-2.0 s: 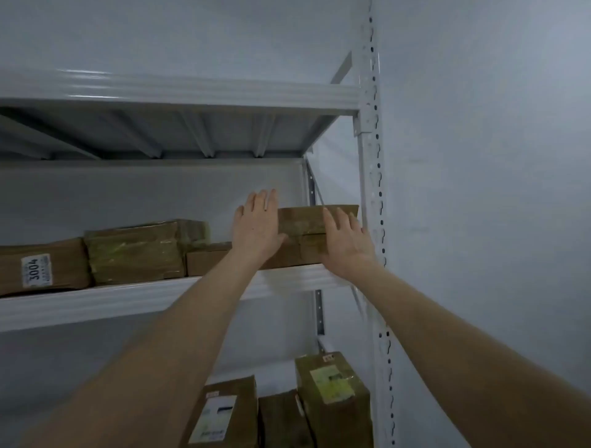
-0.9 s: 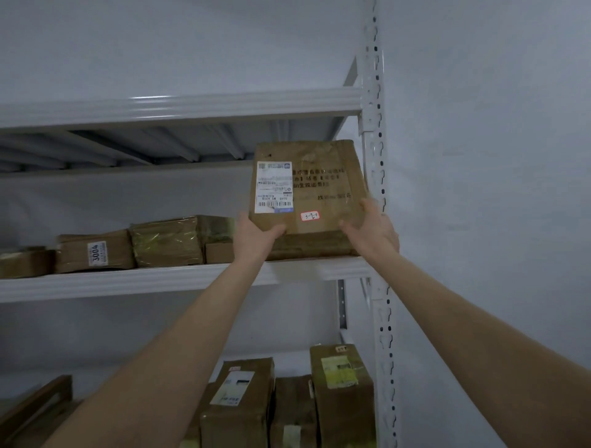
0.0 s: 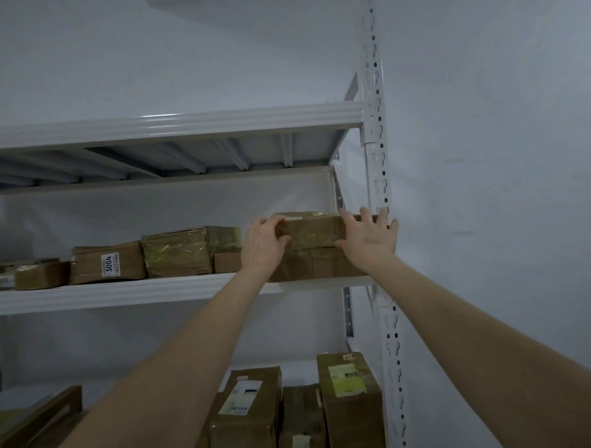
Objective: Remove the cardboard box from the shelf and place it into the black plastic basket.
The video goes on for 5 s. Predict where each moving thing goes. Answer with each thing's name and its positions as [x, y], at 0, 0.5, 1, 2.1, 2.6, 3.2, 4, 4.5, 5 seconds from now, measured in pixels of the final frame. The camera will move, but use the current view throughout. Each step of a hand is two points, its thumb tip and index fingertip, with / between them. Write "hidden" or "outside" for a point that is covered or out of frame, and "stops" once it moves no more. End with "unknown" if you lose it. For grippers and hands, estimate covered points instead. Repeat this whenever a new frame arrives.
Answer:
flat brown cardboard box with 010 label: [227, 261] [227, 261] [227, 261] [233, 259] [234, 261] [231, 276] [214, 335] [231, 368] [248, 363]
left hand: [288, 232]/[282, 213] [306, 258]/[303, 214] [299, 262]/[301, 240] [217, 255]/[222, 235] [221, 247]/[218, 245] [218, 284]/[218, 286] [195, 325]/[204, 334] [215, 369]/[214, 351] [229, 390]/[224, 398]
right hand: [336, 237]/[344, 207] [316, 260]/[320, 212] [312, 259]/[313, 237] [258, 253]/[257, 246] [261, 245]/[270, 246] [249, 280]/[264, 287] [267, 341]/[262, 315] [251, 373]/[268, 349] [259, 377]/[268, 371]

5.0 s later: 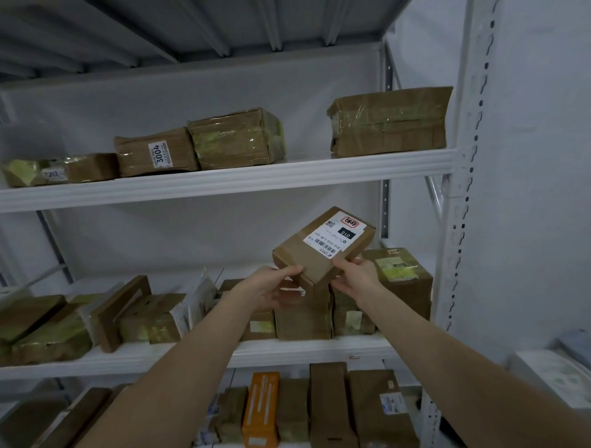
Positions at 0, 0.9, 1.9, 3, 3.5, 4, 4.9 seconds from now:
flat brown cardboard box with 010 label: [323, 248] [309, 296] [304, 315] [9, 435] outside outside outside
left hand: [306, 271]/[298, 279] [289, 262]/[267, 248] [283, 337]/[272, 307] outside outside outside outside
right hand: [331, 261]/[336, 257] [328, 300]/[331, 284] [323, 323]/[333, 310] [15, 445]/[40, 409] outside outside outside

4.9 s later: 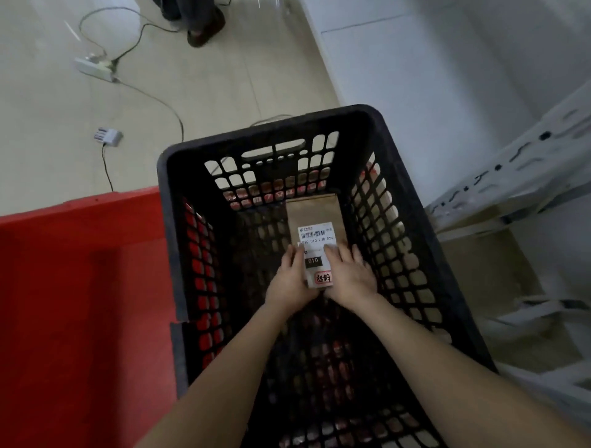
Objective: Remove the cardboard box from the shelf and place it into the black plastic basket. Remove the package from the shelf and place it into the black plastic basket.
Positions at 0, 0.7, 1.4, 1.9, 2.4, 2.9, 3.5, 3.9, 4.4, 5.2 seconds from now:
left hand: [323, 289]/[303, 245] [298, 297]/[302, 241] outside unknown
right hand: [323, 289]/[328, 244] [346, 296]/[341, 243] outside unknown

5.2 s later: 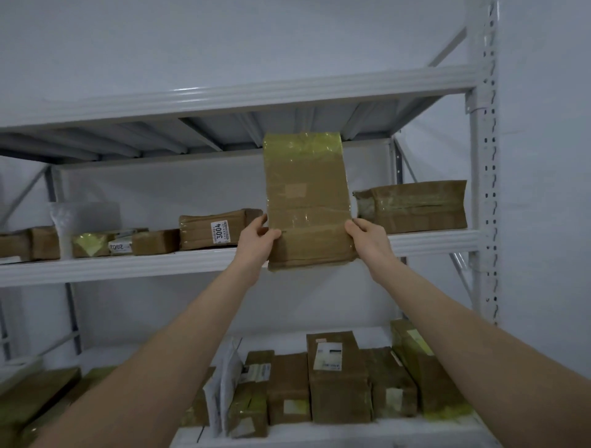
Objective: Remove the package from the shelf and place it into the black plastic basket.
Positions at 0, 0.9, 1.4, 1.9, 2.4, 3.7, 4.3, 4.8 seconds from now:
long package wrapped in yellow tape: [308, 200] [293, 326] [289, 393] [277, 411] [288, 373] [296, 420] [291, 434] outside
left hand: [277, 233]/[271, 216] [247, 328]/[259, 340] [244, 373]/[257, 370] [229, 385]/[246, 391] [255, 409]/[263, 370] [273, 411]/[256, 373] [266, 441]/[250, 392] outside/[215, 434]
right hand: [348, 221]/[342, 231] [335, 353]/[334, 355] [337, 383]/[326, 401] [318, 384]/[309, 411] [319, 386]/[308, 407] [312, 430]/[330, 394] outside/[334, 400] outside/[299, 423]

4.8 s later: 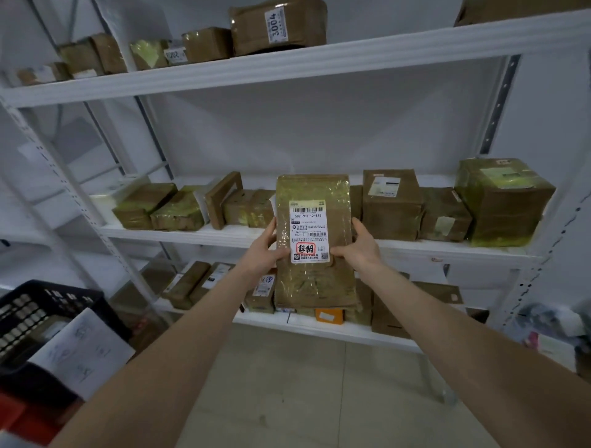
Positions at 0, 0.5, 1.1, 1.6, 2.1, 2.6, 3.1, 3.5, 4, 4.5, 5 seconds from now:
long package wrapped in yellow tape: [315, 242] [214, 273] [90, 299] [29, 298] [13, 320] [18, 348] [15, 352] [18, 355] [15, 357] [15, 357] hidden
left hand: [294, 251]/[279, 216] [189, 287]/[175, 257] [58, 312]/[38, 295] [5, 301]/outside outside [6, 342]/outside [43, 346]/[15, 346] [31, 365]/[22, 350] [27, 341]/[20, 326] [57, 301]/[65, 281] [139, 269]/[157, 248]
right hand: [330, 250]/[350, 218] [221, 275]/[232, 244] [90, 294]/[102, 267] [32, 282]/[38, 274] [13, 310]/[23, 303] [26, 337]/[32, 334] [44, 345]/[31, 333] [53, 348]/[38, 342] [44, 327]/[40, 315] [68, 296]/[75, 280] [154, 275]/[167, 256]

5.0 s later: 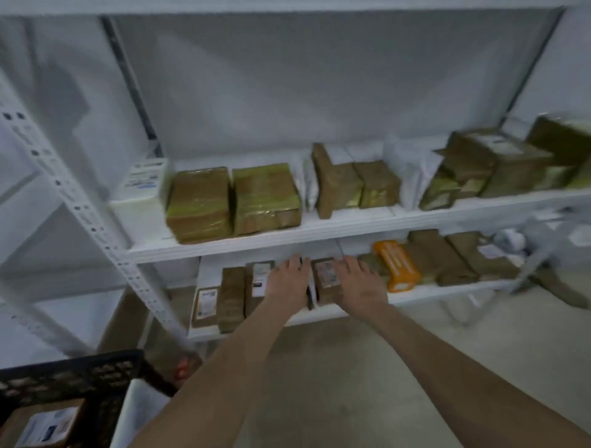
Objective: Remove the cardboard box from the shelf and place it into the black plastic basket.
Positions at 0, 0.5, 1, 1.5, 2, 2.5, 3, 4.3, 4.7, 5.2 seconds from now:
left hand: [298, 288]/[305, 253] [543, 204]/[561, 155] outside outside outside outside outside outside outside outside
right hand: [332, 290]/[332, 260] [587, 205]/outside outside outside outside outside outside outside outside outside

